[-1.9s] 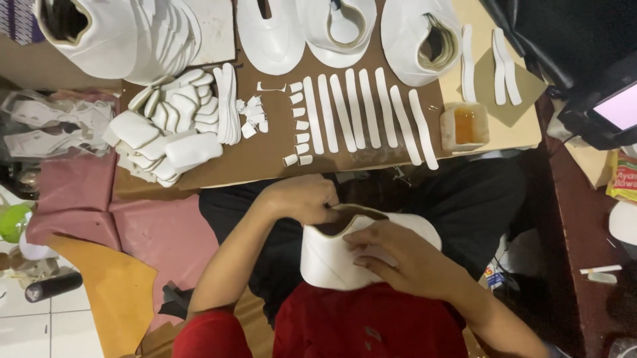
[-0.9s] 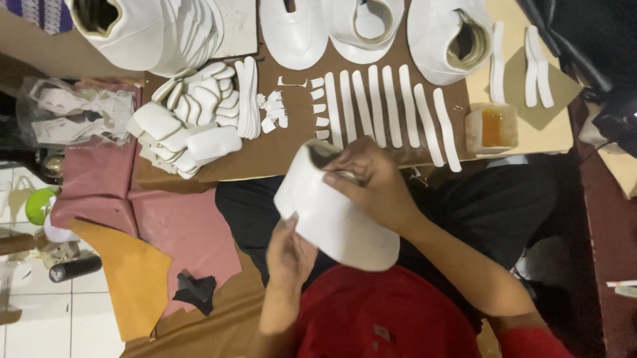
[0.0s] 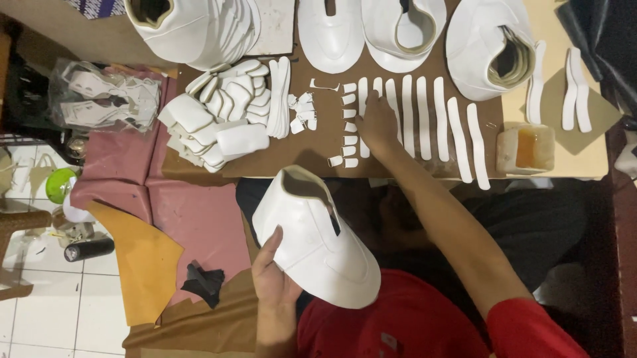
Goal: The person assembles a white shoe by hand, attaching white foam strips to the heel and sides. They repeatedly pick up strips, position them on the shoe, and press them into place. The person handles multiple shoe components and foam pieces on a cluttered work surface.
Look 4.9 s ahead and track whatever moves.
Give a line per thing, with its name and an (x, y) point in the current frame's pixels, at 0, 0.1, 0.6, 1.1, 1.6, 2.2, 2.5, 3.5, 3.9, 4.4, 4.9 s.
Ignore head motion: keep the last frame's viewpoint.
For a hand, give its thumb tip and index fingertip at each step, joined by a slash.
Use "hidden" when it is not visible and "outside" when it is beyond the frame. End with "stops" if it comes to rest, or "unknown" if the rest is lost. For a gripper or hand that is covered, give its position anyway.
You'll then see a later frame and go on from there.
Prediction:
white shoe upper: (314, 239) (313, 237) (343, 220) (399, 239) (407, 239) (412, 243) (411, 240) (389, 228) (382, 233) (337, 256) (318, 247)
long white strip: (363, 109) (363, 109) (460, 161) (458, 272) (461, 264) (463, 266) (463, 263) (444, 247) (421, 256) (372, 221) (321, 206)
left hand: (278, 229)/(294, 204) (280, 227)/(299, 202) (326, 211)/(328, 182) (386, 216)/(396, 215) (402, 247)/(383, 262) (425, 273)/(411, 262) (424, 270)/(409, 253) (409, 255)/(382, 227) (399, 262)/(402, 263) (328, 253)/(306, 214) (276, 253)/(289, 216)
right hand: (361, 116)/(368, 107) (361, 116)/(370, 103) (455, 148)/(434, 134) (458, 267)/(453, 251) (457, 276)/(457, 262) (458, 276)/(466, 266) (457, 272)/(466, 264) (432, 270)/(435, 204) (411, 264)/(419, 260) (409, 142)/(414, 131) (378, 115)/(385, 111)

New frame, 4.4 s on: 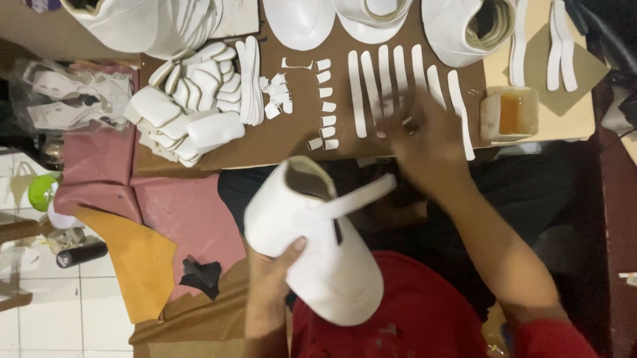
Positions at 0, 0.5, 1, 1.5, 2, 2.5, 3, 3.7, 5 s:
white shoe upper: (314, 242) (290, 235) (318, 213) (354, 214) (365, 218) (367, 215) (356, 214) (353, 230) (367, 217)
long white strip: (348, 202) (290, 192) (339, 159) (396, 180) (413, 197) (418, 200) (410, 195) (392, 194) (418, 205)
long white strip: (356, 93) (356, 93) (504, 92) (436, 240) (416, 235) (417, 236) (414, 229) (402, 224) (415, 239)
left hand: (303, 239)/(279, 201) (245, 245)/(256, 205) (293, 211)/(289, 169) (334, 214)/(355, 199) (362, 237)/(363, 250) (378, 247)/(370, 244) (368, 231)/(353, 209) (353, 213)/(347, 184) (385, 254)/(371, 250)
right hand: (377, 116)/(381, 104) (353, 90)/(360, 85) (514, 75)/(499, 71) (438, 246)/(403, 202) (405, 246)/(401, 224) (406, 246)/(407, 229) (394, 240)/(400, 222) (455, 245)/(447, 246) (413, 246)/(412, 237)

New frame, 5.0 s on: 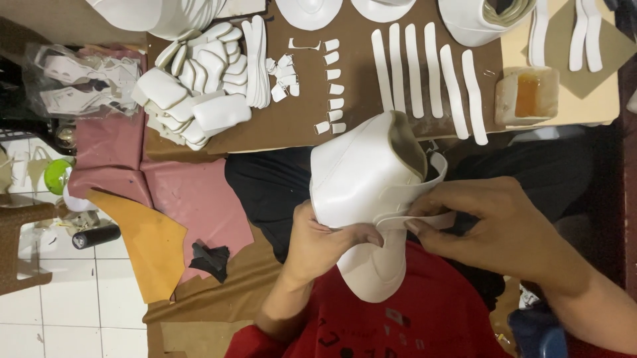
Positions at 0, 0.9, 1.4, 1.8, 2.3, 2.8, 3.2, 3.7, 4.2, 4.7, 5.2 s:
white shoe upper: (368, 199) (347, 190) (366, 207) (369, 206) (370, 199) (364, 193) (354, 198) (337, 197) (339, 220) (353, 217) (359, 194)
long white strip: (420, 188) (402, 168) (433, 177) (458, 223) (405, 213) (399, 211) (405, 202) (348, 177) (364, 274) (397, 248) (407, 232)
long white strip: (416, 222) (397, 204) (399, 214) (410, 216) (398, 229) (398, 229) (405, 225) (369, 169) (368, 250) (389, 227) (401, 209)
small white tab: (331, 45) (331, 45) (331, 45) (331, 45) (331, 45) (331, 45) (331, 45) (331, 45) (331, 45) (323, 38) (353, 56)
left hand: (385, 237)/(371, 232) (366, 207)/(328, 165) (354, 189)/(348, 154) (353, 185)/(362, 164) (373, 214)/(372, 219) (383, 219)/(365, 213) (364, 205)/(338, 159) (290, 211)/(301, 173) (310, 228)/(331, 208) (330, 231)/(347, 212) (333, 193)/(354, 189)
right hand: (413, 229)/(413, 219) (407, 199)/(412, 191) (482, 172)/(467, 149) (480, 231)/(421, 177) (413, 217)/(414, 209) (411, 217)/(407, 209) (419, 205)/(421, 181) (420, 244)/(415, 145) (352, 172)/(349, 155) (327, 40)/(320, 32) (331, 15)/(321, 23)

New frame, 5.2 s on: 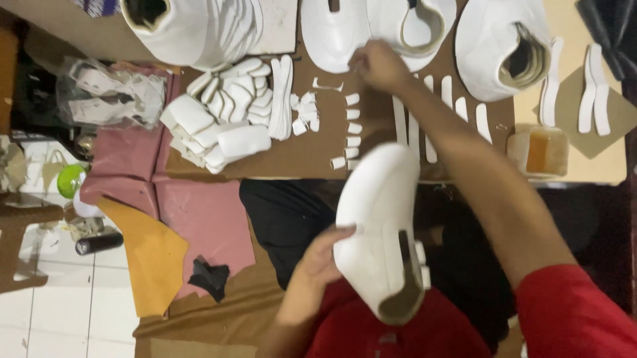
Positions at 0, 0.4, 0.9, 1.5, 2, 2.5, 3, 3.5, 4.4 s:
white shoe upper: (378, 234) (389, 190) (390, 204) (384, 207) (417, 203) (422, 216) (421, 215) (411, 208) (371, 216)
long white strip: (425, 277) (452, 243) (449, 293) (408, 291) (474, 258) (481, 255) (481, 250) (470, 244) (436, 253)
long white strip: (420, 254) (446, 220) (431, 288) (395, 279) (474, 245) (485, 247) (484, 243) (473, 236) (426, 232)
small white tab: (386, 109) (474, 179) outside outside (463, 317) (468, 299) (476, 297) (478, 297) (410, 259)
left hand: (354, 231)/(374, 228) (375, 210)/(343, 228) (382, 224)/(390, 194) (371, 219)/(381, 196) (399, 237)/(374, 252) (410, 255)/(377, 265) (411, 255)/(378, 267) (424, 285)/(414, 256) (388, 248)/(373, 198)
right hand: (361, 62)/(351, 68) (483, 172)/(488, 165) outside outside (448, 292)/(455, 287) (453, 282)/(461, 271) (454, 278)/(460, 267) (450, 276)/(457, 266) (445, 291)/(444, 249)

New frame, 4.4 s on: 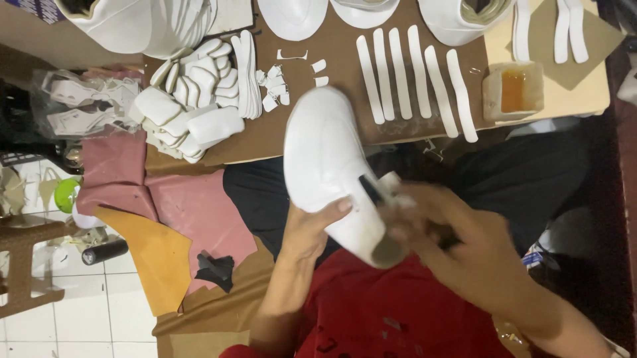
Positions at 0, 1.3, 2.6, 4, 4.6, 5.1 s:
white shoe upper: (333, 174) (289, 146) (334, 140) (323, 145) (318, 155) (316, 159)
long white strip: (402, 202) (360, 161) (415, 175) (411, 167) (402, 139) (409, 144)
long white strip: (389, 182) (346, 144) (407, 160) (390, 154) (377, 141) (383, 140)
small white tab: (356, 202) (322, 165) (383, 187) (365, 177) (356, 173) (365, 180)
small white tab: (318, 66) (387, 70) (381, 218) (383, 199) (379, 189) (388, 190)
left hand: (350, 202)/(336, 158) (306, 188)/(309, 178) (365, 221)/(352, 220) (368, 204)/(353, 185) (364, 194)/(355, 175) (375, 182)/(318, 156)
right hand: (405, 234)/(398, 191) (391, 74)/(399, 66) (397, 218)/(404, 204) (379, 214)/(393, 180) (366, 199)/(393, 155) (363, 203)/(392, 165)

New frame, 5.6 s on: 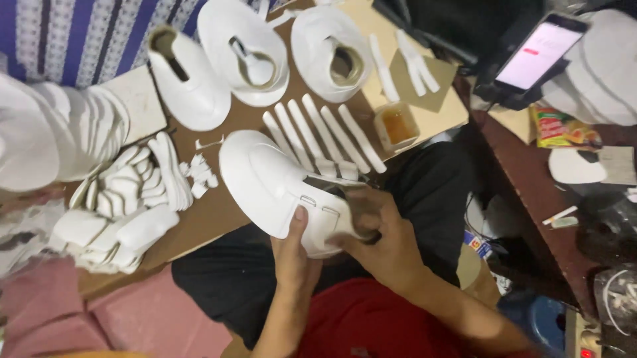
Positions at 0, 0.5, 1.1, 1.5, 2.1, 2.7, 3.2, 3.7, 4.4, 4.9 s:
white shoe upper: (289, 194) (436, 35) outside outside outside hidden hidden hidden hidden hidden
long white strip: (348, 171) outside outside outside outside hidden hidden hidden hidden hidden
long white strip: (326, 168) outside outside outside outside hidden hidden hidden hidden hidden
white shoe upper: (189, 80) (189, 80) (189, 80) (189, 80) (189, 80) (189, 80) (189, 80) (182, 81) (189, 237) (298, 288)
left hand: (301, 199)/(292, 181) (326, 167)/(352, 160) (350, 177)/(365, 174) (432, 188)/(442, 190) (401, 196)/(412, 194) (349, 151)/(351, 146) (233, 165)/(234, 156) (225, 224)/(224, 212) (63, 276)/(108, 217) (262, 274)/(289, 270)
right hand: (326, 241)/(351, 196) (456, 37)/(468, 21) outside outside outside (416, 136)/(418, 137) (234, 106)/(236, 88) (160, 98)/(148, 54) (176, 234)/(130, 218) (282, 330)/(261, 352)

